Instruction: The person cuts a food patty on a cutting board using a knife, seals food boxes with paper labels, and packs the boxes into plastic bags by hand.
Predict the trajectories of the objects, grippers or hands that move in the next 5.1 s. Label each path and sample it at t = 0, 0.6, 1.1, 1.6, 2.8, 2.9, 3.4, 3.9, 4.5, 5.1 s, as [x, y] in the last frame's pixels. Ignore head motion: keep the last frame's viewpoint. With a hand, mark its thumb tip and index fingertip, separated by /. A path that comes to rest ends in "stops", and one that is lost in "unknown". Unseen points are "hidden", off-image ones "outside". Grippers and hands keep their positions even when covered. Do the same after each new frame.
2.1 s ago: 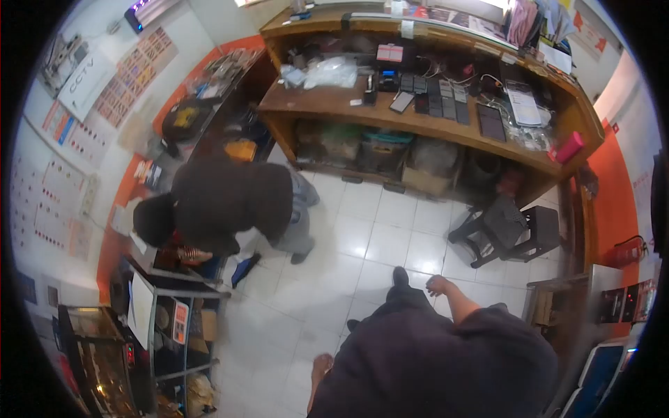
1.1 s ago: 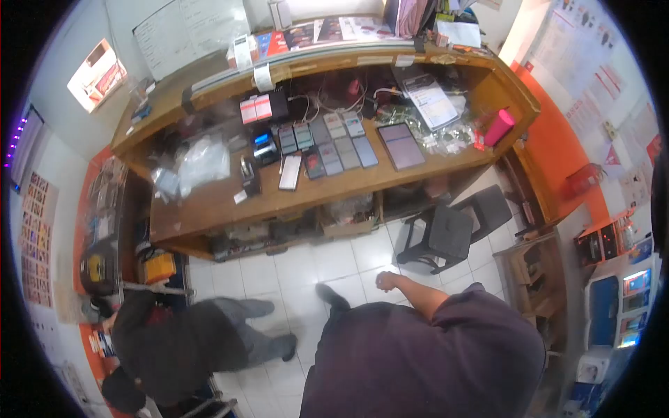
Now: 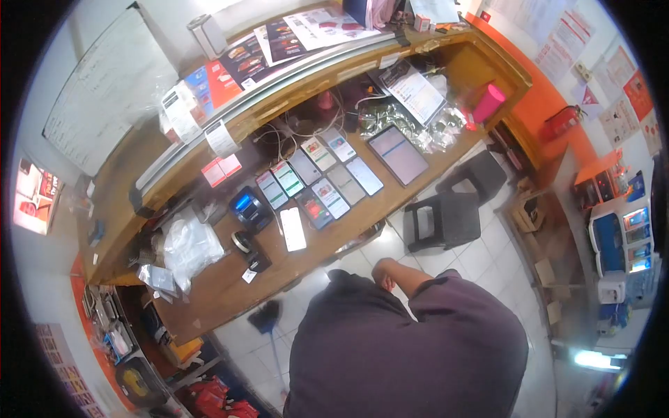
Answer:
left hand: [307, 340]/[307, 339] [294, 319]/[294, 319] [293, 315]/[294, 316] [296, 310]/[297, 311] [337, 350]/[339, 349] [339, 354]/[342, 352] [295, 375]/[299, 371] [259, 392]/[263, 389] outside outside
right hand: [384, 289]/[385, 288] [382, 275]/[384, 273] [377, 274]/[379, 275] [373, 271]/[377, 273] [317, 272]/[318, 271] [292, 290]/[292, 289] [241, 333]/[240, 332] [209, 332]/[211, 330] [175, 398]/[177, 397] outside

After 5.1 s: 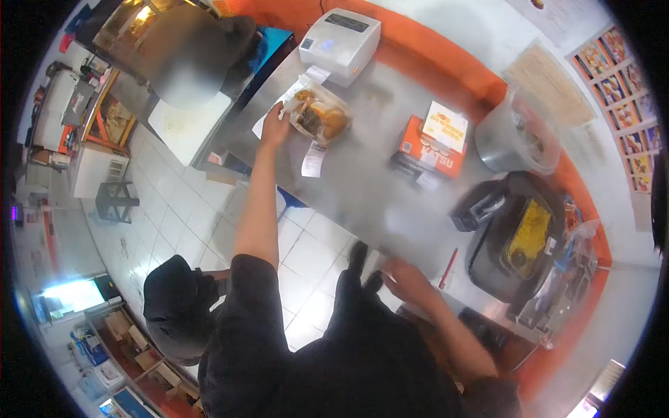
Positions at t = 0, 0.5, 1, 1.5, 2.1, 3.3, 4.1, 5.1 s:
red food box: [319, 115] [333, 127] [352, 141] [359, 145] [359, 145] [359, 145] [360, 142] [347, 154]
white paper label: [313, 162] [313, 162] [328, 181] [348, 187] [346, 190] [343, 183] [334, 183] [334, 183]
red pen: [448, 268] [448, 268] [448, 268] [440, 261] [427, 252] [359, 204] [370, 212] [370, 212]
left hand: [288, 113]/[282, 103] [303, 133]/[301, 125] [320, 146]/[318, 137] [344, 201]/[344, 193] [346, 220]/[343, 205] [340, 221]/[338, 203] [327, 119]/[328, 99] [327, 162]/[314, 136]
right hand: [386, 277]/[381, 264] [336, 192]/[331, 176] [336, 196]/[332, 180] [440, 253]/[448, 245] [440, 241]/[440, 235] [353, 199]/[351, 195] [384, 126]/[380, 103] [362, 158]/[374, 136]

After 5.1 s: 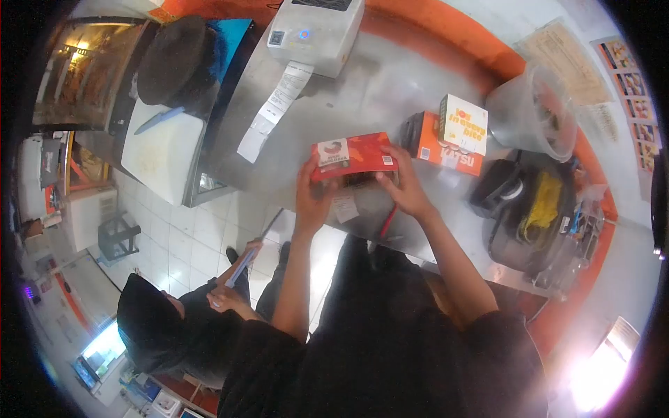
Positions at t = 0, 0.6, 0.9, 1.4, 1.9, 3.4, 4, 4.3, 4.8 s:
white paper label: [345, 207] [345, 207] [345, 207] [345, 207] [345, 207] [345, 207] [345, 207] [368, 214] [379, 177]
left hand: [339, 188]/[316, 158] [328, 197]/[330, 170] [331, 193]/[337, 171] [362, 182]/[369, 158] [365, 184]/[371, 164] [365, 179]/[365, 154] [367, 181]/[369, 156] [369, 185]/[367, 160] [368, 173]/[370, 148]
right hand: [378, 177]/[386, 146] [385, 187]/[379, 161] [387, 185]/[380, 164] [388, 183]/[380, 166] [485, 216]/[488, 213] [369, 172]/[376, 180] [368, 185]/[374, 182] [373, 211]/[371, 205] [392, 177]/[396, 165]

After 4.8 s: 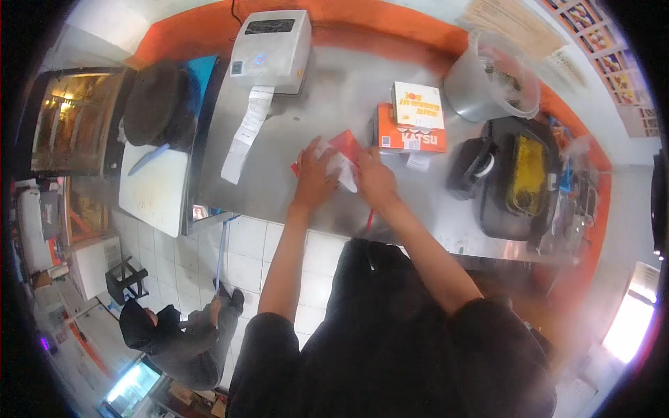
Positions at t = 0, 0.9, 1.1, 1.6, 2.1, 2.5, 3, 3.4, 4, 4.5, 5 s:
red food box: [330, 156] [339, 158] [339, 159] [336, 161] [331, 163] [337, 162] [332, 114] [365, 82] [366, 97] [376, 98] [403, 193]
white paper label: [342, 169] [342, 169] [339, 171] [330, 171] [330, 172] [331, 170] [332, 119] [364, 83] [371, 90] [375, 91] [404, 192]
orange Katsu box: [411, 131] [411, 131] [411, 131] [411, 131] [411, 131] [411, 131] [411, 131] [411, 131] [414, 128] [411, 135] [449, 219]
small white and yellow box: [418, 106] [418, 106] [418, 106] [418, 106] [418, 106] [418, 106] [418, 106] [418, 106] [409, 104] [402, 122] [437, 230]
left hand: [337, 171]/[333, 148] [335, 177]/[332, 152] [334, 176]/[330, 151] [332, 177]/[327, 151] [331, 178]/[325, 152] [333, 189]/[317, 145] [326, 142]/[309, 94] [353, 107]/[349, 55] [380, 92]/[372, 93] [376, 97]/[371, 90] [403, 206]/[389, 177]
right hand: [358, 169]/[360, 157] [468, 203]/[465, 203] [468, 201]/[468, 208] [434, 221]/[435, 222] [345, 164]/[351, 154] [399, 190]/[401, 189] [429, 90]/[440, 79] [446, 148]/[461, 145] [430, 126]/[430, 126] [429, 132]/[422, 128] [465, 224]/[450, 214]

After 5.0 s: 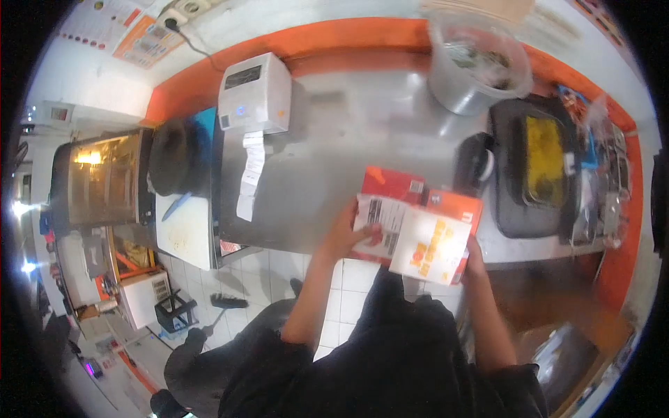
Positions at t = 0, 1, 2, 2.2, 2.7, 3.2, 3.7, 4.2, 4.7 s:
red food box: [387, 213] [530, 370] [525, 359] stops
white paper label: [383, 214] [532, 368] [526, 362] stops
orange Katsu box: [444, 232] [502, 407] stops
small white and yellow box: [430, 247] [508, 404] [528, 399] [514, 411] stops
clear plastic bag: hidden hidden hidden hidden hidden [537, 396] [534, 413] outside outside
left hand: [382, 229]/[370, 200] [529, 372]/[534, 361] [523, 406]/[539, 401] [511, 416]/[524, 415] [533, 386]/[535, 385] [542, 397]/[544, 394] [548, 411]/[549, 407] outside outside
right hand: [462, 235]/[449, 226] [505, 413]/[507, 403] [492, 416]/[489, 416] [487, 417]/[486, 417] outside outside outside outside outside

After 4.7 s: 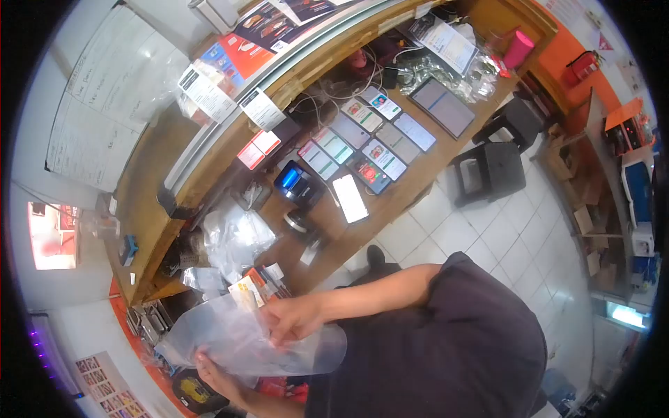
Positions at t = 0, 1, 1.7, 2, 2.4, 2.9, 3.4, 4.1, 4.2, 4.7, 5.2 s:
clear plastic bag: [251, 336] [320, 273] [288, 289] [274, 301] [284, 330] [244, 361] [239, 345] [265, 351] [262, 355] [252, 338] [255, 339]
left hand: [196, 355]/[202, 344] [316, 297]/[293, 281] [296, 314]/[286, 309] [268, 316]/[262, 317] [273, 340]/[265, 340] [233, 369]/[231, 373] [251, 366]/[230, 347] [256, 348]/[247, 349] [246, 347]/[240, 353] [242, 352]/[240, 342] [269, 355]/[256, 336]
right hand: [273, 342]/[246, 337] [306, 287]/[304, 280] [281, 312]/[293, 304] [282, 314]/[299, 304] [264, 345]/[270, 337] [256, 352]/[251, 348] [249, 355]/[247, 345] [281, 361]/[284, 356] [283, 365]/[288, 363] [276, 336]/[269, 320] [256, 348]/[253, 332]

